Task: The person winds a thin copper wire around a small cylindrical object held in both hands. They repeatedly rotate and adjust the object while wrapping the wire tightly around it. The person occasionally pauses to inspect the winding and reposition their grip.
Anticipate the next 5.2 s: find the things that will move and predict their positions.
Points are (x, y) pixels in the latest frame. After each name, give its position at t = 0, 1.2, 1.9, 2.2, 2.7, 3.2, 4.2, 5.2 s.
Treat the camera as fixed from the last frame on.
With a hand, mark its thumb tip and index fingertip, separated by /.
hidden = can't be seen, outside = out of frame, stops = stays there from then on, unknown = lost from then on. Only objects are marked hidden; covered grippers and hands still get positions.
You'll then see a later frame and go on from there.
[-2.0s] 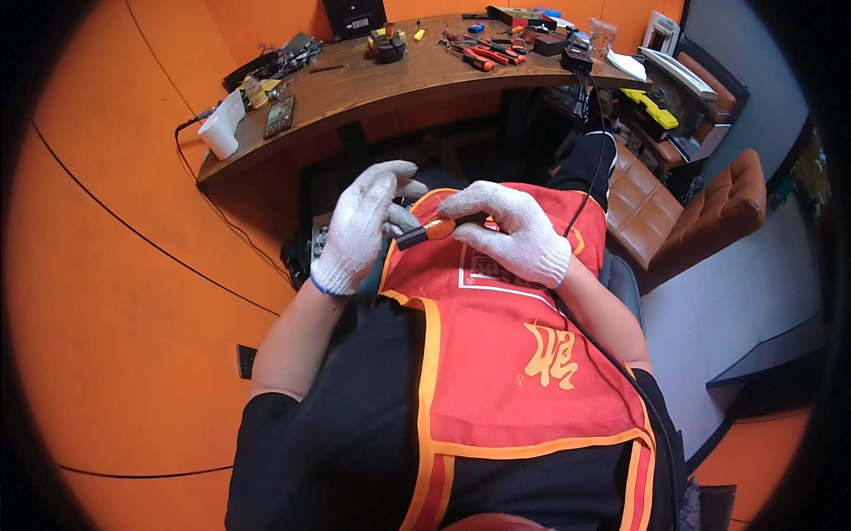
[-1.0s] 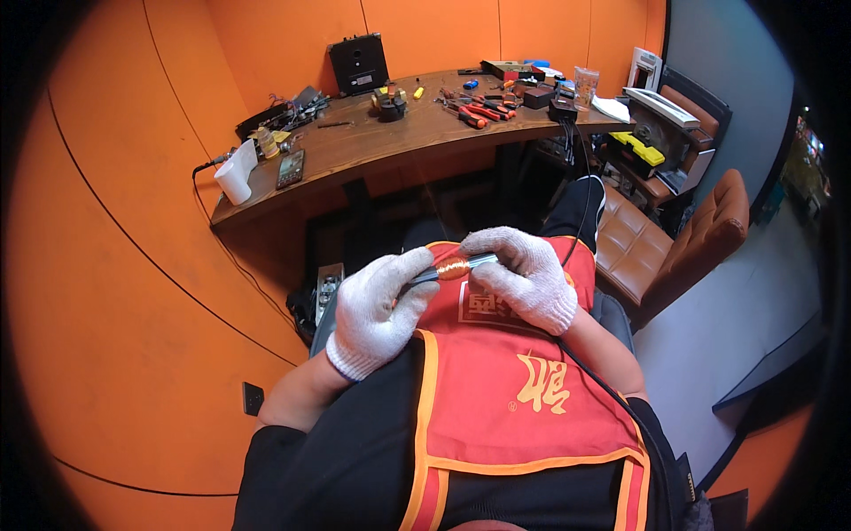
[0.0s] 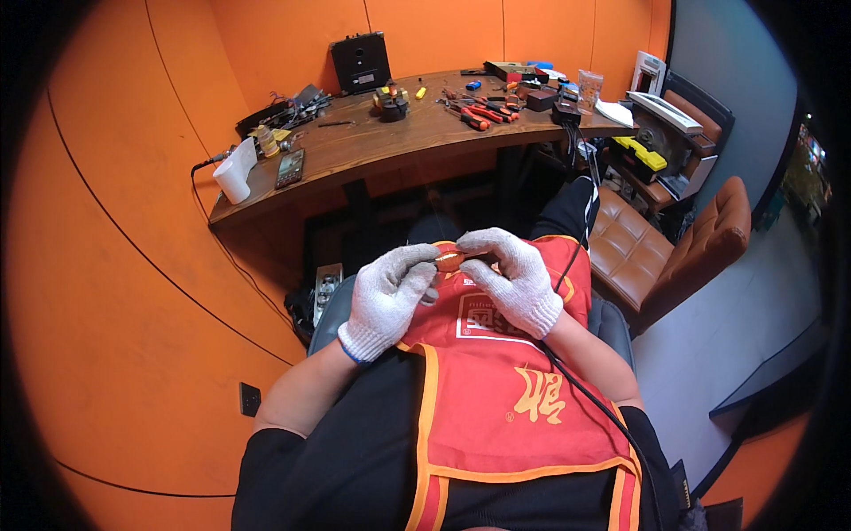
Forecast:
black rod with copper wire coil: (448, 260) (433, 251) (420, 265) (429, 271) (429, 270) stops
left hand: (428, 269)/(433, 251) (416, 263)/(419, 246) (406, 281)/(404, 257) (417, 285)/(415, 262) (415, 284)/(413, 261) (405, 278)/(409, 258) (403, 279)/(406, 260) (405, 272)/(407, 255)
right hand: (470, 259)/(462, 243) (454, 252)/(448, 238) (441, 251)/(427, 249) (449, 257)/(437, 258) (451, 261)/(440, 247) (452, 263)/(439, 252) (444, 270)/(440, 262) (445, 279)/(442, 258)

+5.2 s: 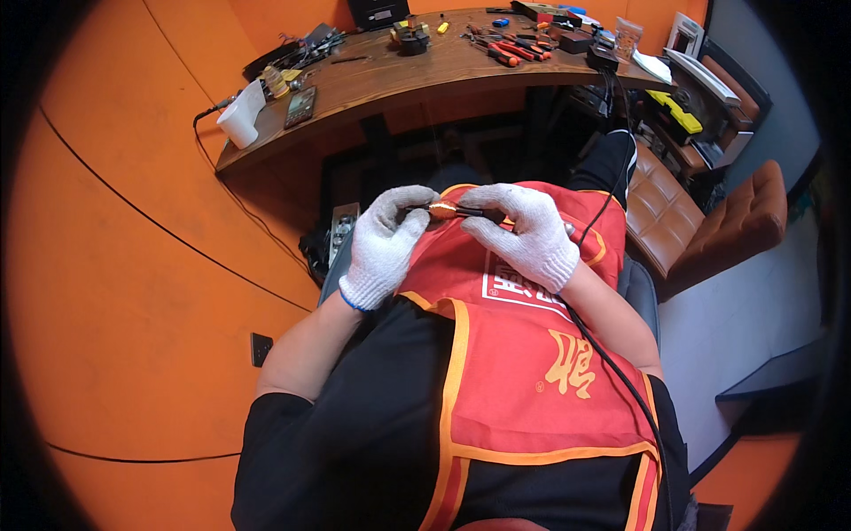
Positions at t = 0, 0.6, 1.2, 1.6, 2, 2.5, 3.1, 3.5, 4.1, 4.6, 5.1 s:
left hand: (423, 214)/(427, 196) (414, 211)/(421, 195) (416, 208)/(420, 188) (416, 213)/(418, 189) (414, 209)/(417, 190) (417, 210)/(415, 190) (420, 209)/(419, 190) (429, 216)/(435, 203) (428, 221)/(429, 202) (430, 228)/(425, 204) (437, 227)/(433, 204)
right hand: (468, 225)/(465, 201) (473, 225)/(467, 202) (474, 227)/(468, 203) (475, 221)/(470, 185) (478, 213)/(471, 194) (475, 211)/(472, 185) (476, 219)/(469, 192) (479, 208)/(470, 185) (474, 213)/(467, 194) (473, 212)/(465, 187) (475, 215)/(464, 197)

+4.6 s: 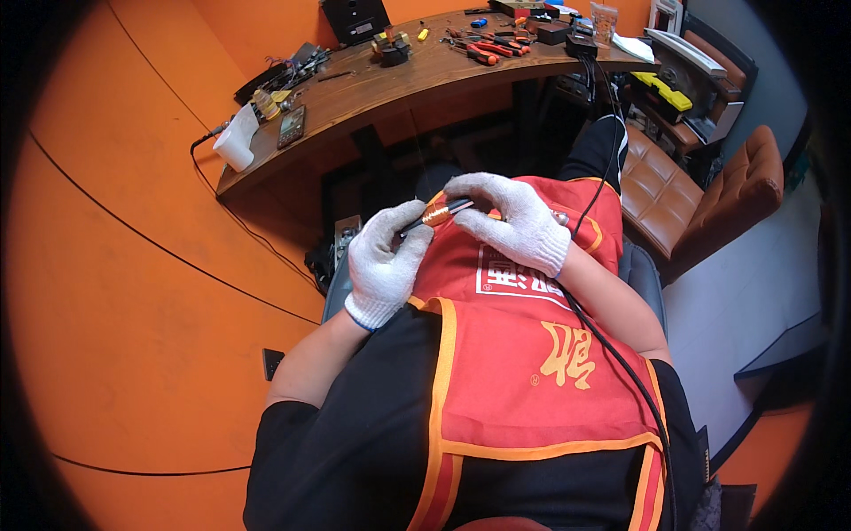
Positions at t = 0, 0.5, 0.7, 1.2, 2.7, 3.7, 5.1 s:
left hand: (422, 231)/(416, 208) (428, 230)/(423, 207) (423, 225)/(433, 213) (423, 226)/(417, 200) (430, 231)/(432, 208) (418, 230)/(422, 206) (413, 223)/(419, 206)
right hand: (460, 211)/(451, 188) (463, 214)/(451, 197) (465, 214)/(452, 201) (462, 215)/(453, 186) (459, 222)/(452, 199) (464, 237)/(449, 207) (459, 239)/(444, 195)

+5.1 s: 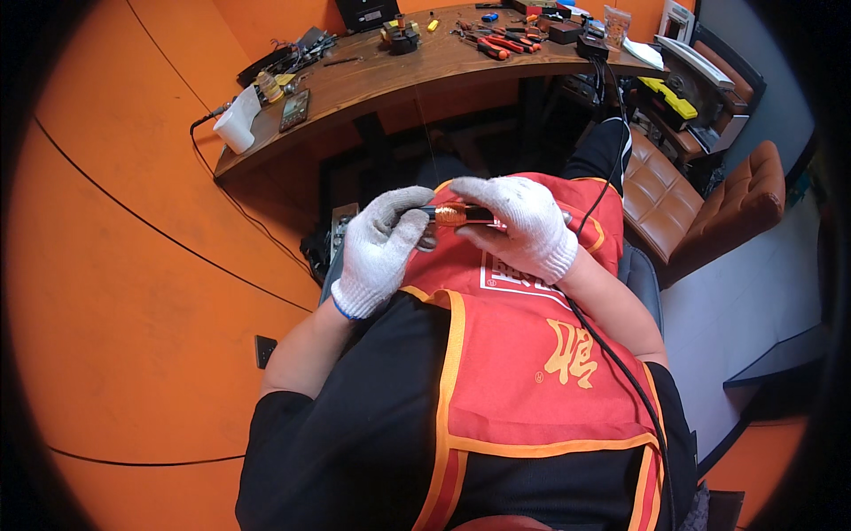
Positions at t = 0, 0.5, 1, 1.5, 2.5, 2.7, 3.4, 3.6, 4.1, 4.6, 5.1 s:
black rod with copper wire coil: (451, 215) (442, 203) (444, 202) (445, 201) (443, 202) (441, 205) (441, 210) (438, 213) (442, 216) (437, 215) (447, 198)
left hand: (418, 213)/(425, 196) (414, 212)/(414, 189) (418, 213)/(419, 188) (421, 217)/(428, 193) (434, 223)/(427, 191) (432, 225)/(431, 196) (432, 230)/(436, 190) (436, 231)/(436, 192) (446, 236)/(443, 199) (444, 233)/(441, 198) (413, 200)/(432, 195)
right hand: (465, 232)/(452, 187) (479, 202)/(462, 196) (476, 200)/(466, 181) (472, 202)/(462, 178) (476, 200)/(459, 174) (474, 201)/(455, 176) (470, 204)/(456, 189) (468, 208)/(450, 188) (469, 206)/(457, 199) (470, 218)/(453, 205) (476, 204)/(468, 191)

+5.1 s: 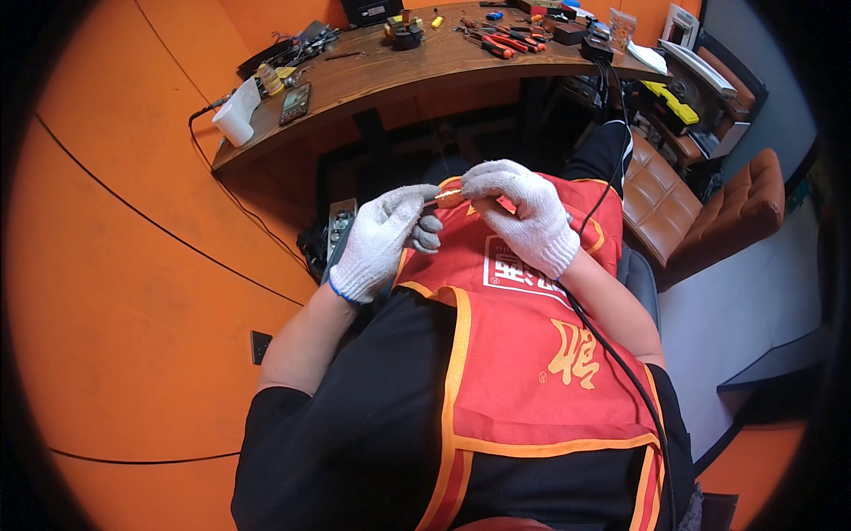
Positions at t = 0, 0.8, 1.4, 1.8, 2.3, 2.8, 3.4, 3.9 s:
left hand: (415, 197)/(434, 193) (415, 200)/(423, 183) stops

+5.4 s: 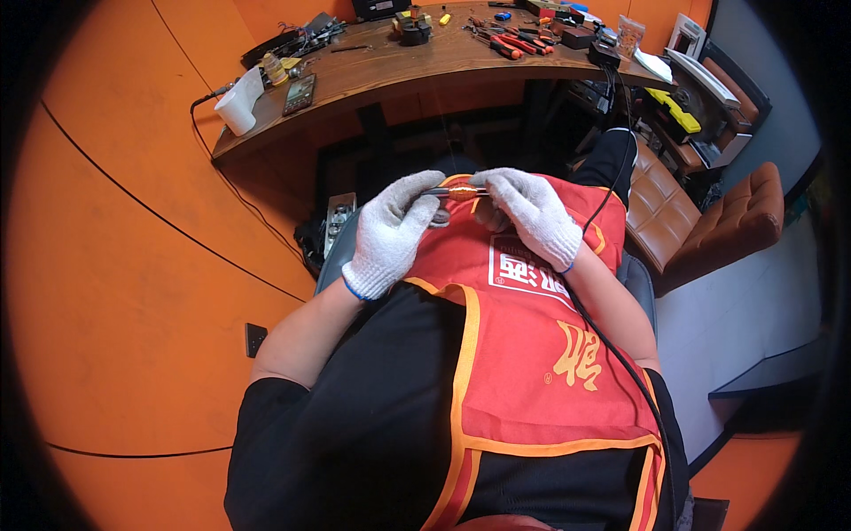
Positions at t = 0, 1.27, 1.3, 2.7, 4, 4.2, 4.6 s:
right hand: (488, 184)/(473, 182) (487, 185)/(471, 177) (487, 183)/(472, 175) (484, 193)/(471, 181) (560, 173)/(550, 131) (608, 245)/(616, 177) (634, 314)/(647, 272)

